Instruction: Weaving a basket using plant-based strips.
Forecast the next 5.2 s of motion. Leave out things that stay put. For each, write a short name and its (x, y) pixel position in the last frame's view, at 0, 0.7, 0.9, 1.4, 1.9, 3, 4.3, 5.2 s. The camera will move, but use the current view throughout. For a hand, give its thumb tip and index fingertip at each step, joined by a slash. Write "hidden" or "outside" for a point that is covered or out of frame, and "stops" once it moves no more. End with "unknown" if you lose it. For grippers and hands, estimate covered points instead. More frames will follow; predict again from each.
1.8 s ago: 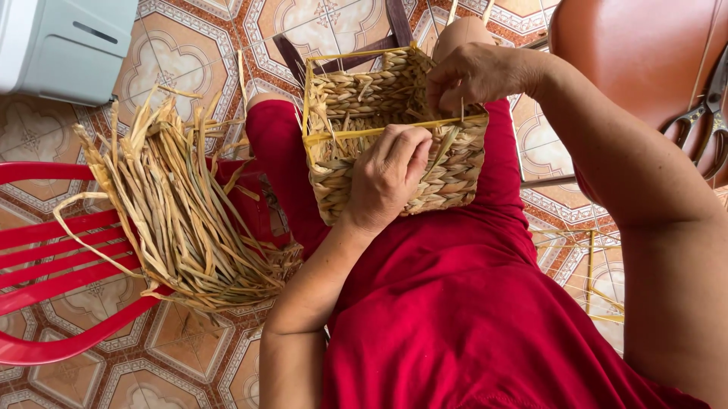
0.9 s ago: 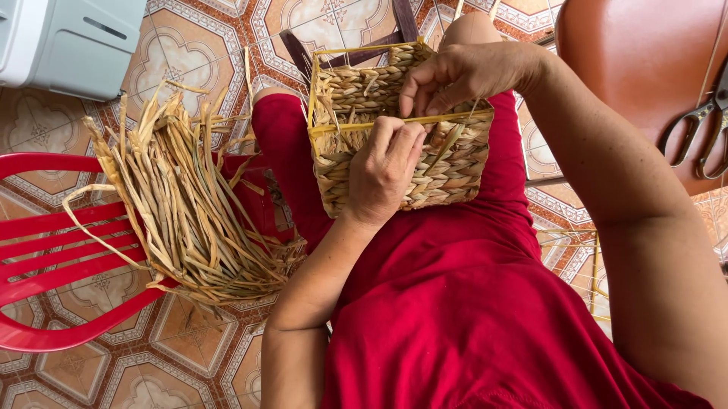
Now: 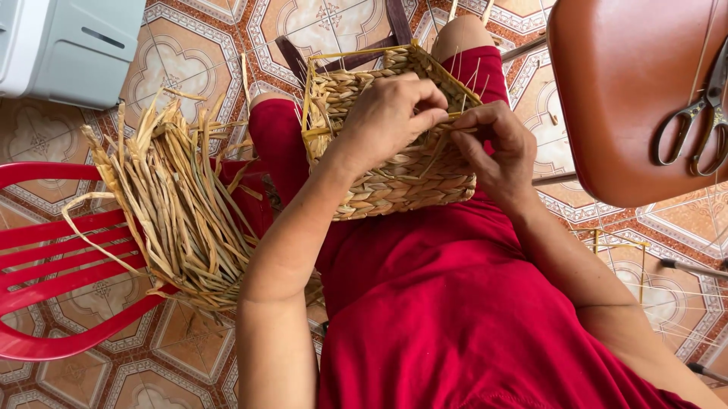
dried plant weaving strip: (435, 153) (431, 158) (431, 158) (427, 158) (428, 159) (297, 181) (446, 60) (436, 103)
left hand: (444, 107)/(435, 98) (438, 124)/(432, 116) (439, 125)/(434, 120) (436, 125)/(434, 119) (432, 131)/(436, 114) (412, 141)/(424, 127) (426, 136)/(451, 107) (438, 154)/(453, 131)
right hand: (457, 134)/(464, 126) (450, 123)/(464, 118) (450, 123)/(461, 118) (458, 152)/(443, 130) (502, 74)/(497, 65) (454, 111)/(441, 109) (468, 15)/(477, 19) (461, 116)/(446, 118)

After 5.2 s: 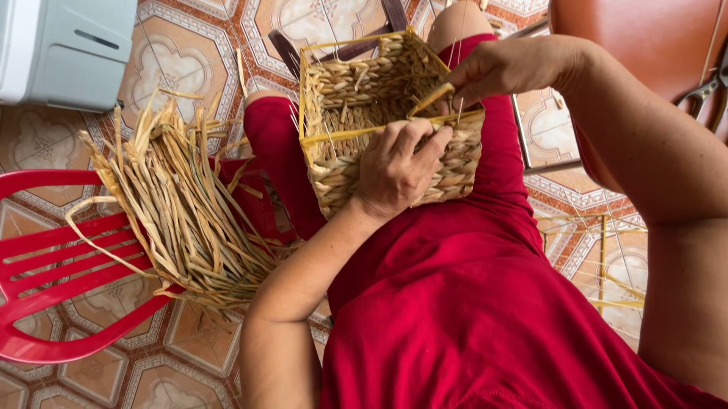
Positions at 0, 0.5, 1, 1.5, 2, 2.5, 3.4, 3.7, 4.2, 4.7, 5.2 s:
dried plant weaving strip: (432, 98) (441, 88) (440, 114) (511, 162) (489, 114) (457, 130) (437, 125) (440, 130) (420, 81) (438, 69) (471, 66)
left hand: (436, 151)/(450, 128) (451, 112)/(443, 116) (427, 98)/(428, 97) (457, 106)/(457, 95) (450, 116)/(445, 101) (453, 110)/(442, 104) (445, 98)/(455, 99) (444, 115)/(453, 112) (393, 52)/(384, 42) (424, 25)/(414, 28) (431, 96)/(462, 96)
right hand: (458, 110)/(444, 112) (457, 109)/(435, 105) (443, 137)/(438, 124) (521, 169)/(513, 168) (494, 132)/(497, 124) (472, 116)/(484, 108) (464, 147)/(462, 110) (463, 152)/(459, 120) (497, 107)/(490, 99) (442, 84)/(448, 90) (497, 29)/(482, 27)

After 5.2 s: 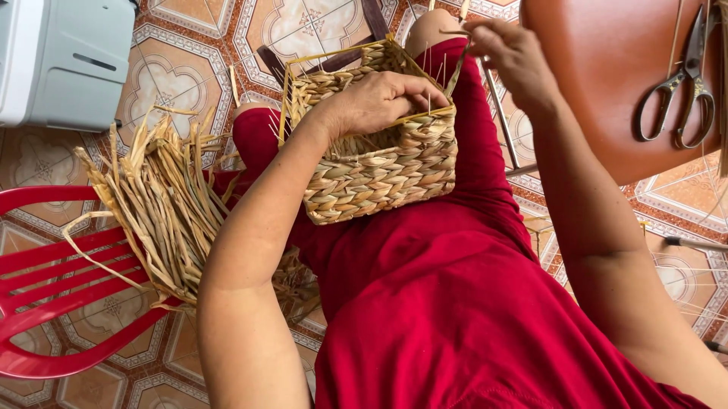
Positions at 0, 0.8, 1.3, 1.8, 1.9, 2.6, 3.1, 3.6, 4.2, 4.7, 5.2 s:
woven rectangular basket: (371, 131) (375, 128) (367, 134) (367, 134) (367, 134) (367, 134) (365, 134) (355, 134) (359, 135) (367, 137) (375, 148)
large metal scissors: (686, 82) (697, 65) (677, 87) (653, 98) (584, 124) (462, 123) (462, 122) (465, 123) (443, 169) (427, 178) (427, 172)
left hand: (414, 103)/(445, 102) (449, 126)/(423, 124) (367, 70)/(373, 56) (249, 150)/(255, 139) (260, 169)/(265, 157) (284, 178)/(285, 169) (284, 177)/(282, 168) (366, 142)/(368, 128) (390, 98)/(399, 86) (417, 104)/(436, 104) (415, 107)/(438, 109)
right hand: (475, 36)/(462, 35) (675, 103)/(700, 74) (663, 126)/(689, 98) (644, 141)/(657, 106) (591, 145)/(602, 98) (504, 144)/(478, 100) (503, 147)/(481, 99) (501, 149)/(484, 104) (469, 176)/(460, 137) (452, 191)/(426, 153) (451, 177)/(426, 144)

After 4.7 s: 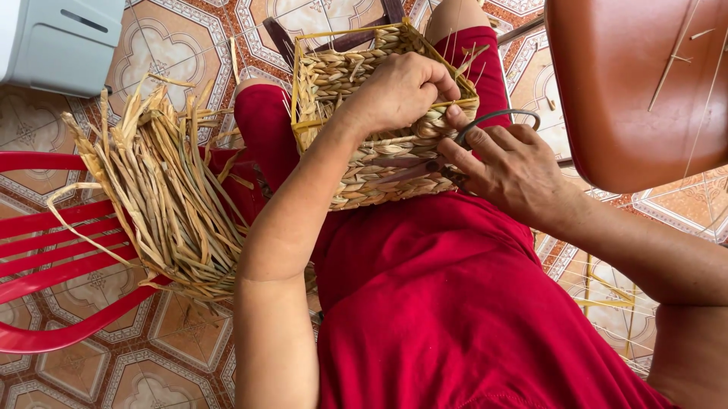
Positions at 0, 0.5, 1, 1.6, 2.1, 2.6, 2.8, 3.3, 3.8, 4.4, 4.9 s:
woven rectangular basket: (383, 118) (389, 131) (365, 129) (372, 94) (371, 90) (351, 86) (349, 84) (356, 83) (363, 84) stops
large metal scissors: (449, 161) (446, 145) (568, 106) (493, 40) (490, 39) (445, 69) (387, 104) (357, 110) (356, 121) (371, 114) (360, 115)
left hand: (435, 89)/(454, 91) (432, 93)/(454, 97) (319, 65)/(325, 84) (231, 65)/(258, 77) (271, 88)/(277, 89) (273, 103)/(265, 104) (270, 89)/(248, 79) (281, 86)/(288, 80) (290, 92)/(290, 85) (295, 99)/(291, 84) (293, 92)/(294, 94)
right hand: (462, 181)/(441, 140) (462, 167)/(441, 131) (545, 119)/(559, 73) (476, 67)/(492, 38) (473, 64)/(489, 35) (448, 103)/(454, 58) (409, 129)/(385, 89) (380, 135)/(355, 96) (362, 144)/(357, 106) (378, 130)/(371, 105) (372, 145)/(360, 105)

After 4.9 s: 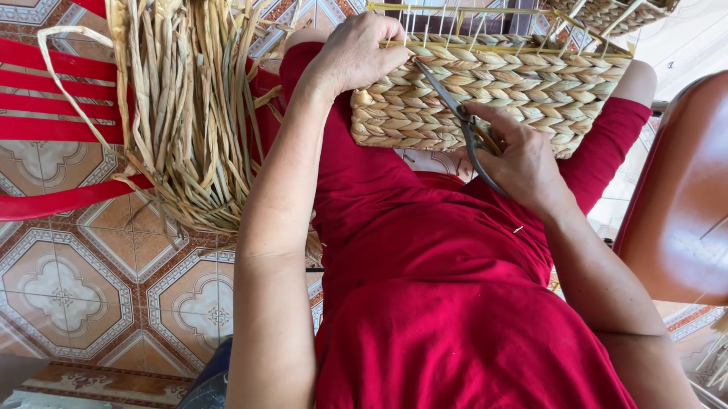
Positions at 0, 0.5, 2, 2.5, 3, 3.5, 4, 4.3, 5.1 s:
woven rectangular basket: (487, 89) (489, 87) (528, 79) (496, 84) (502, 79) (502, 80) (501, 87) stops
large metal scissors: (464, 117) (498, 137) (679, 95) (652, 76) (654, 72) (649, 72) (645, 83) (654, 70) (626, 57)
left hand: (401, 52)/(397, 52) (404, 42)/(398, 24) (536, 42)/(548, 31) (598, 36)/(590, 30) (600, 30)/(607, 21) (604, 32)/(611, 21) outside outside outside
right hand: (460, 152)/(470, 107) (499, 170)/(507, 125) (675, 137)/(688, 75) (649, 115)/(633, 60) (655, 110)/(639, 55) (644, 107)/(634, 59) (652, 109)/(636, 68) (652, 117)/(651, 54) (626, 110)/(621, 47)

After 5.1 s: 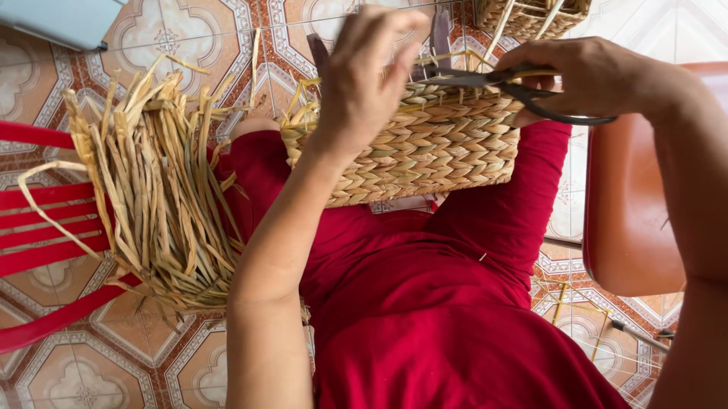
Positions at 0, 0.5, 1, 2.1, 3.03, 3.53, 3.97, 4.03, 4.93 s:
woven rectangular basket: (404, 134) (399, 134) (394, 138) (388, 141) (395, 147) (405, 136) (402, 133) (403, 129) (411, 125)
large metal scissors: (503, 83) (423, 104) (409, 105) (363, 121) (351, 127) hidden hidden hidden (651, 216)
left hand: (422, 40)/(416, 25) (368, 75)/(360, 64) (363, 68)/(359, 73) (315, 89)/(311, 94) (260, 113)/(262, 106) (289, 121)/(295, 104) (298, 124)/(304, 115) (301, 124)/(307, 115) (322, 116)/(311, 120)
right hand: (517, 127)/(497, 75) (445, 139)/(429, 86) (436, 139)/(419, 89) (392, 149)/(376, 98) (389, 145)/(366, 103) unknown

